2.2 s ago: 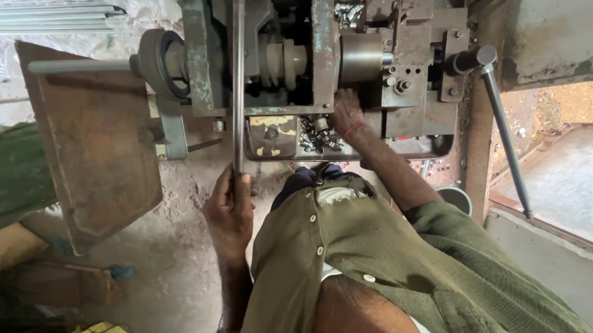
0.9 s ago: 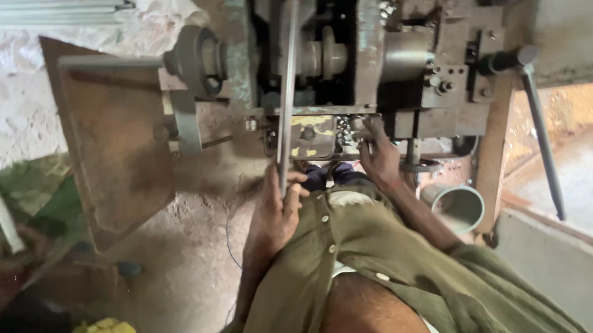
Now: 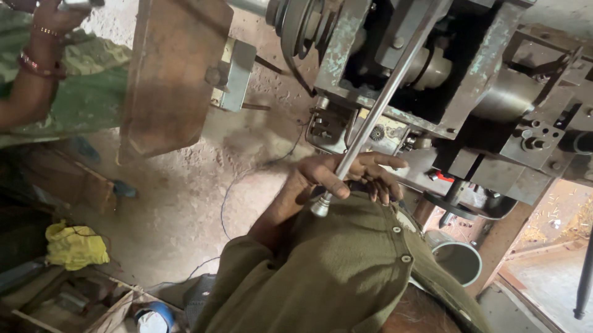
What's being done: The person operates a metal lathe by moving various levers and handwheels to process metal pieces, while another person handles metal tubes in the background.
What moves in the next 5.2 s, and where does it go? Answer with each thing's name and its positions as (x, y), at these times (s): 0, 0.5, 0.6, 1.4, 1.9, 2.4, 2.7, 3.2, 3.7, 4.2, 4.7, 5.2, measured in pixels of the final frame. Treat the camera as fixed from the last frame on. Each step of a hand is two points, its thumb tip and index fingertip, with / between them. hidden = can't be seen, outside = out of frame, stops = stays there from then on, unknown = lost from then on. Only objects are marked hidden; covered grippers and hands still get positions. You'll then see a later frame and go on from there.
long steel lever with red pivot: (389, 91) (380, 111) (377, 105) (364, 79) (362, 82) (360, 86) (360, 86) (359, 87) (347, 90) (290, 80) (282, 85) (270, 91)
dark lathe handwheel: (448, 206) (442, 222) (443, 223) (444, 218) (443, 218) (441, 218) (442, 217) (442, 219) (445, 217) (457, 217) (464, 223) (467, 224)
left hand: (335, 205)/(394, 164) (345, 213)/(377, 165) (348, 205)/(358, 161) (341, 173)/(314, 171) (344, 179)/(314, 165) (346, 180)/(318, 166) (346, 179)/(317, 167) (347, 179)/(315, 164) (335, 181)/(308, 166) (191, 169)/(212, 161) (166, 173)/(188, 171) (143, 184)/(166, 174)
right hand: (413, 253)/(417, 243) (421, 220)/(424, 207) (422, 218)/(424, 205) (417, 214)/(417, 200) (409, 206)/(407, 193) (405, 202)/(403, 190) (405, 202)/(402, 189) (404, 201)/(400, 188) (398, 198)/(393, 185) (397, 213)/(394, 198) (399, 210)/(403, 216) (388, 216)/(381, 229)

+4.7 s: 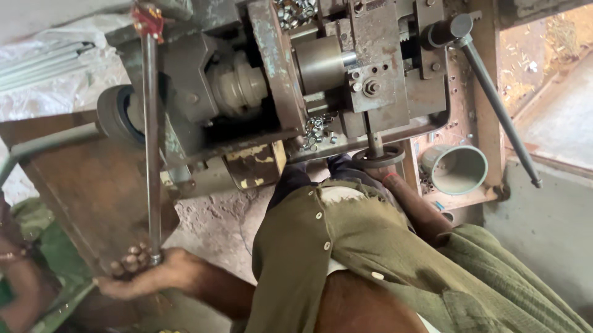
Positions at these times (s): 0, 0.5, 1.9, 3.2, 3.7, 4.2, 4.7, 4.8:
long steel lever with red pivot: (152, 143) (152, 150) (140, 158) (137, 158) (135, 160) (134, 159) (139, 159) (141, 157)
dark lathe handwheel: (378, 156) (383, 161) (374, 172) stops
left hand: (96, 285)/(117, 269) (86, 304)/(104, 281) (62, 297)/(90, 281) (61, 295)/(91, 282) (61, 297)/(91, 285) (65, 294)/(87, 280) (75, 294)/(95, 279) (82, 294)/(100, 279)
right hand: (352, 159)/(362, 160) (346, 170)/(349, 183) (356, 181)/(354, 174) (412, 165)/(387, 185) (412, 162)/(390, 183) (359, 173)/(361, 170) (379, 178)/(385, 169) (386, 178)/(392, 169)

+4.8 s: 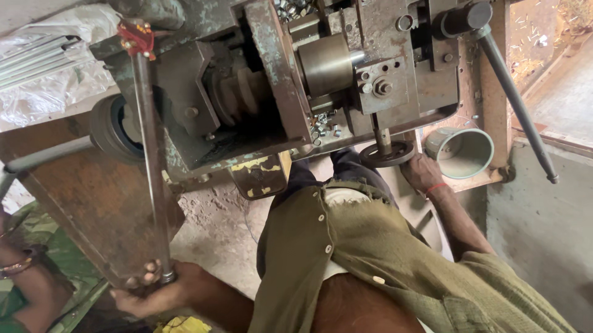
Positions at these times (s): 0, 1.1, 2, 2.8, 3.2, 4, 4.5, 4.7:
left hand: (114, 298)/(128, 283) (91, 299)/(112, 285) (94, 297)/(115, 285) (110, 300)/(125, 285) (92, 298)/(113, 285) stops
right hand: (401, 159)/(408, 149) (418, 149)/(395, 163) (406, 155)/(393, 169) (389, 159)/(391, 151) (394, 171)/(388, 164) (429, 143)/(404, 163) (370, 163)/(368, 164) (393, 156)/(390, 159)

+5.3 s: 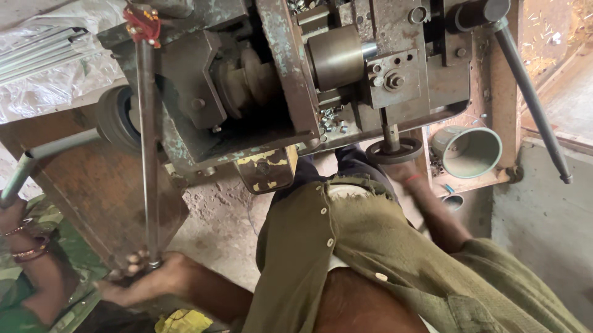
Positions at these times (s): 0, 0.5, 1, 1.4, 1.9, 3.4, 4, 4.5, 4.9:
left hand: (100, 286)/(117, 274) (93, 285)/(114, 274) (94, 286)/(116, 275) (96, 284)/(117, 274) (93, 285)/(115, 274) (96, 286)/(117, 274) (96, 288)/(119, 277) (114, 290)/(131, 276) (98, 288)/(121, 277)
right hand: (374, 158)/(374, 153) (372, 164)/(373, 174) (434, 142)/(407, 145) (420, 147)/(399, 160) (403, 170)/(394, 176) (432, 136)/(408, 141) (377, 153)/(374, 150) (394, 153)/(394, 144) (396, 163)/(390, 161)

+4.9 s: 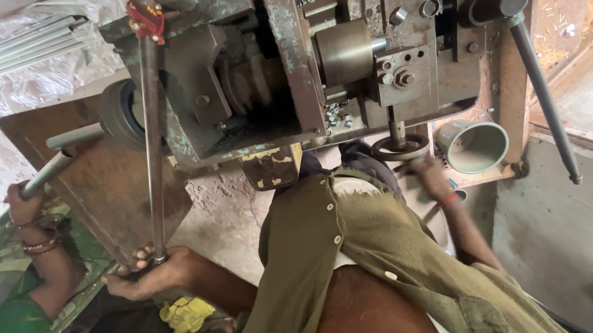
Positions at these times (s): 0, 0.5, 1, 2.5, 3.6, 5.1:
right hand: (402, 160)/(396, 158) (427, 142)/(406, 147) (444, 139)/(419, 158) (374, 162)/(373, 156) (442, 138)/(417, 160) (402, 162)/(394, 157)

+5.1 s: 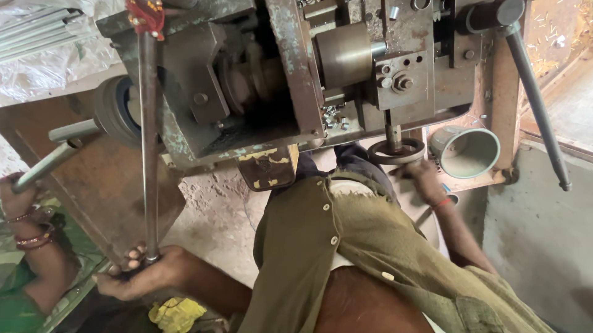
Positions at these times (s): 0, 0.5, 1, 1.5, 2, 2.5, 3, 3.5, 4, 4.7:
left hand: (96, 282)/(113, 269) (96, 279)/(114, 269) (95, 284)/(115, 269) (100, 281)/(116, 269) (109, 284)/(127, 270) (94, 281)/(115, 271) (95, 281)/(117, 269) (96, 281)/(118, 270) (98, 282)/(117, 270) (108, 279)/(108, 270)
right hand: (399, 167)/(391, 162) (425, 149)/(405, 153) (437, 141)/(413, 166) (396, 155)/(393, 160) (394, 156)/(382, 152) (388, 157)/(386, 151) (439, 144)/(409, 149) (393, 159)/(383, 171) (376, 171)/(372, 164) (392, 159)/(393, 152)

